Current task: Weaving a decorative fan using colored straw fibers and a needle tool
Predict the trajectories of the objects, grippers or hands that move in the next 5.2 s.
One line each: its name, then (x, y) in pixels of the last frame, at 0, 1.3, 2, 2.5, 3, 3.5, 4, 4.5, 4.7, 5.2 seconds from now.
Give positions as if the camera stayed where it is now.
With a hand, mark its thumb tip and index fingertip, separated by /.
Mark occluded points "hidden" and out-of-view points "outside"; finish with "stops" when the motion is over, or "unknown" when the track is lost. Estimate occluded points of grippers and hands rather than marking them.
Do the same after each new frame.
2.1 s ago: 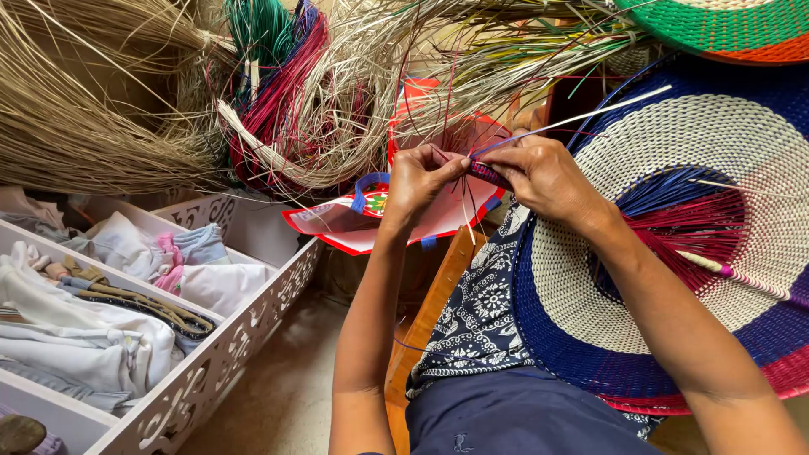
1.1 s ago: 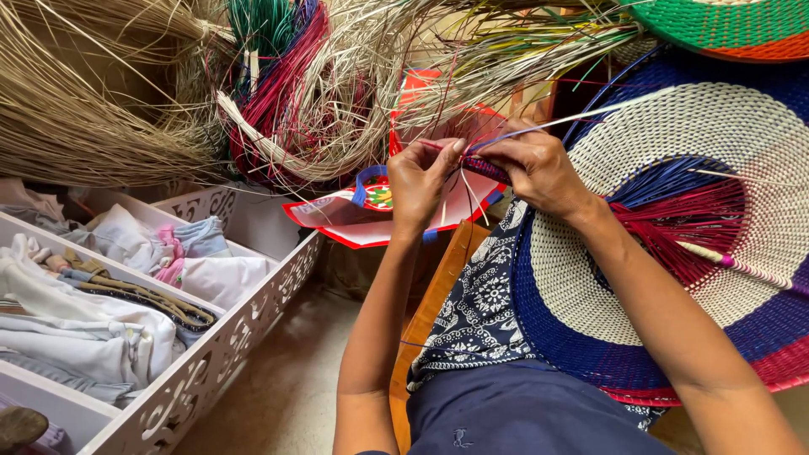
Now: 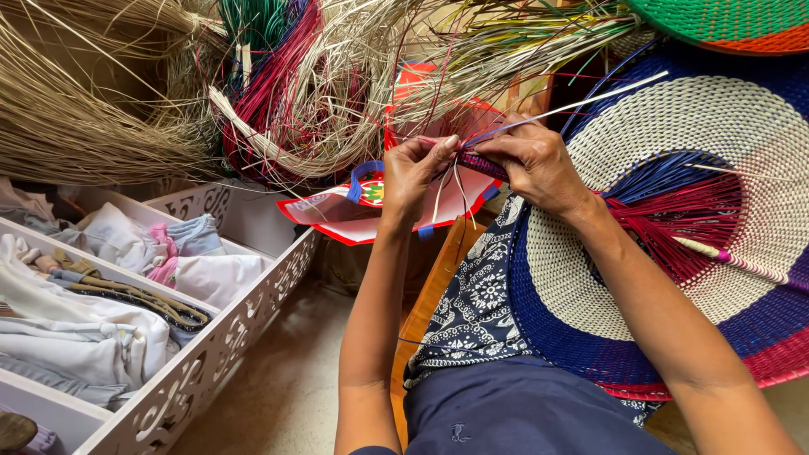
right hand: (485, 150)/(475, 155) (487, 152)/(479, 156) (503, 151)/(495, 149) (497, 155)/(489, 153) (486, 155)/(480, 152) (487, 152)/(478, 154) (490, 155)/(485, 154) (485, 147)/(480, 150) stops

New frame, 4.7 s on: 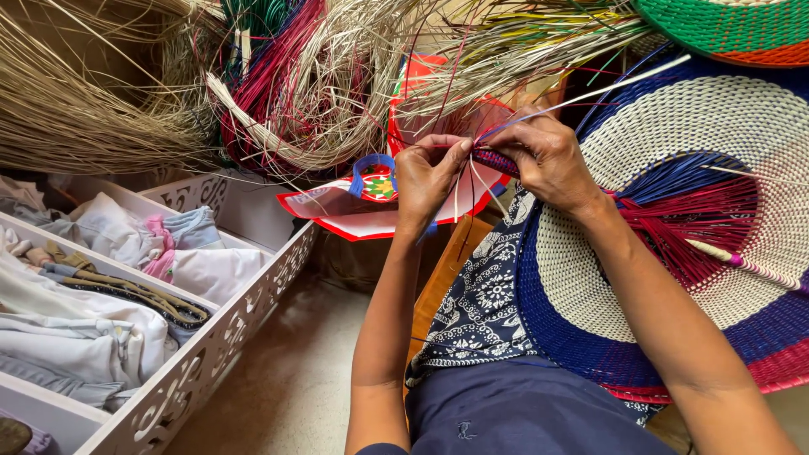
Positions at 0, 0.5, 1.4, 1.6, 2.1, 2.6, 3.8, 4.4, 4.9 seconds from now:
left hand: (470, 145)/(463, 145) (470, 143)/(464, 144) (468, 143)/(472, 142) (475, 141)/(477, 138) (478, 145)/(478, 141) (485, 150)/(479, 144) (480, 148)/(476, 148) (470, 144)/(475, 143) (478, 136)/(471, 163)
right hand: (496, 145)/(492, 148) (497, 147)/(493, 150) (508, 149)/(508, 147) (497, 157)/(504, 149) (493, 148)/(496, 146) (501, 159)/(504, 155) (517, 150)/(496, 150) (500, 147)/(494, 143) (498, 148)/(495, 146)

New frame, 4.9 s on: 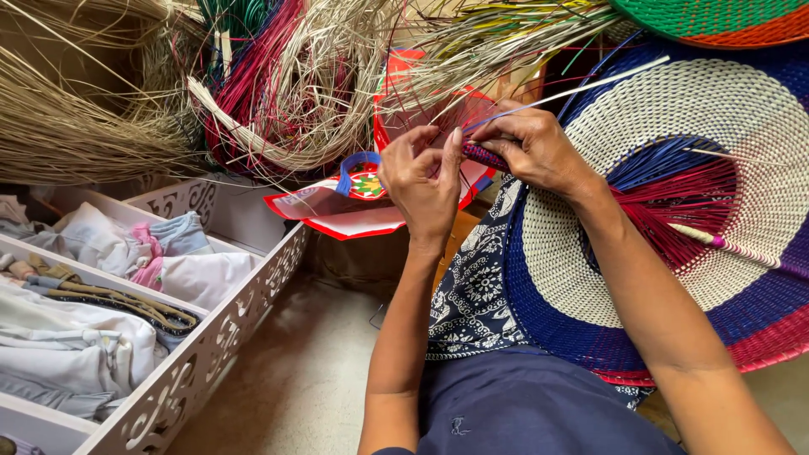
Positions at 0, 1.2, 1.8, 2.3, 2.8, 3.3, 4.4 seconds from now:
small wooden needle tool: hidden (472, 136) (476, 138) (477, 139) hidden hidden (491, 139)
left hand: (461, 134)/(456, 161) (478, 154)/(472, 155) (486, 154)/(476, 143) (486, 152)/(477, 143) (461, 140)/(453, 138) (461, 137)/(453, 137) (460, 133)/(453, 136)
right hand: (483, 145)/(480, 143) (485, 154)/(490, 155) (485, 156)/(491, 155) (483, 156)/(487, 156) (490, 140)/(482, 146) (495, 141)/(483, 140) (502, 142)/(493, 135)

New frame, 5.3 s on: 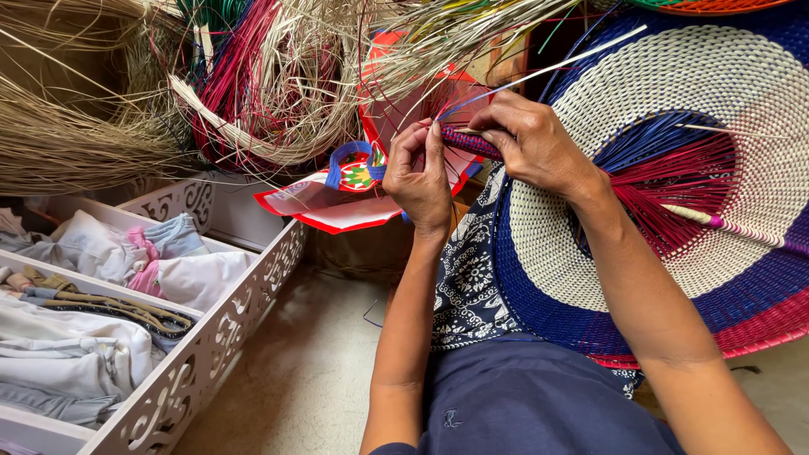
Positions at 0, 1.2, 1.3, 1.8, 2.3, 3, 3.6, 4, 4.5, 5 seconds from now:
left hand: (438, 124)/(433, 129) (450, 128)/(441, 130) (450, 128)/(440, 128) (445, 132)/(435, 132) (442, 132)/(430, 138) (443, 131)/(432, 138) (445, 131)/(433, 140) (442, 135)/(430, 138) stops
right hand: (484, 134)/(472, 125) (453, 132)/(457, 128) (459, 128)/(461, 127) (466, 135)/(470, 114) (484, 135)/(464, 126) (484, 135)/(464, 129) (489, 135)/(462, 126) (481, 134)/(464, 131) (480, 138)/(460, 131) (476, 131)/(467, 129)

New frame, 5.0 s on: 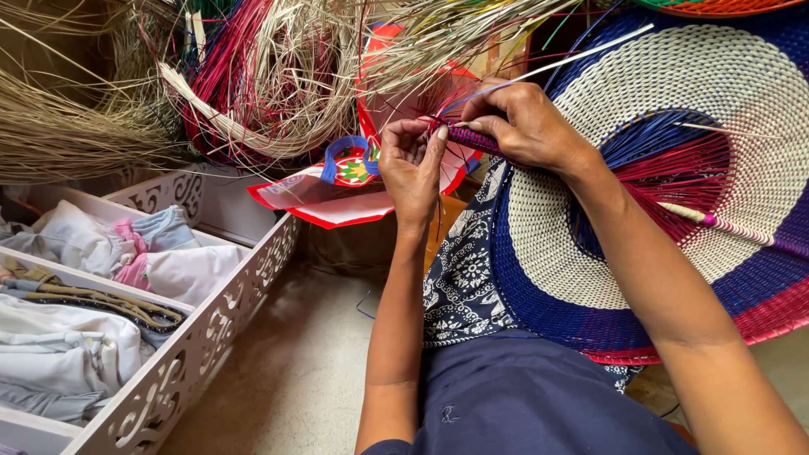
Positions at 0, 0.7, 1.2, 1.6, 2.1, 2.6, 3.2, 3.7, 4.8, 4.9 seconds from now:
blue, white and red woven fan: (659, 174) (661, 172) (659, 170) (657, 169) (661, 170) (661, 172) (663, 172) (660, 174) outside outside
small wooden needle tool: hidden hidden (490, 117) (473, 119) hidden hidden (477, 112) (478, 119) hidden hidden
left hand: (444, 133)/(423, 127) (465, 124)/(454, 136) (457, 127)/(453, 131) (464, 134)/(455, 133) (441, 118)/(436, 122) (441, 122)/(436, 128) (448, 122)/(441, 127) (454, 128)/(442, 127) (392, 176)/(392, 168) (404, 149)/(402, 139)
right hand: (478, 125)/(469, 123) (484, 124)/(467, 117) (474, 128)/(467, 117) (472, 130)/(471, 117) (483, 124)/(474, 120) (485, 125)/(476, 119) (477, 133)/(478, 114) (483, 130)/(489, 125) (559, 194)/(567, 155) (603, 219)/(614, 174)

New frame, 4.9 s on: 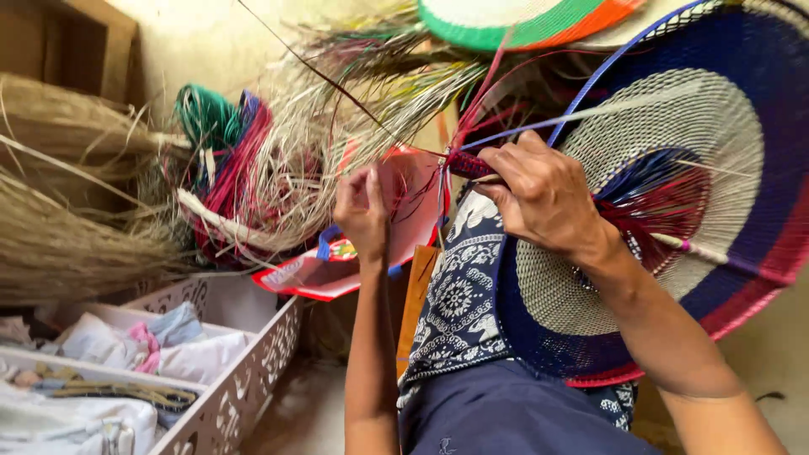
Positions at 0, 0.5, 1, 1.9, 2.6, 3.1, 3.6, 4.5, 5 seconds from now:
blue, white and red woven fan: (651, 202) (721, 306) (662, 167) (553, 149) (543, 145) (546, 144) (547, 143) (533, 145) (533, 146)
small wooden needle tool: hidden hidden hidden hidden (562, 202) (573, 167) (603, 168) (594, 156) (589, 154)
left hand: (375, 173)/(374, 168) (509, 106)/(504, 82) (417, 166)/(410, 144) (470, 180)/(473, 169) (535, 151)/(552, 130) (526, 159)/(556, 132) (521, 166)/(554, 128) (522, 146)/(535, 136) (524, 146)/(535, 136)
right hand: (477, 181)/(481, 158) outside (769, 148)/(789, 129) (527, 147)/(539, 141) (545, 193)/(546, 193) (559, 165)/(570, 160) (591, 164)/(591, 165) (602, 159)/(605, 157) (599, 159)/(602, 158)

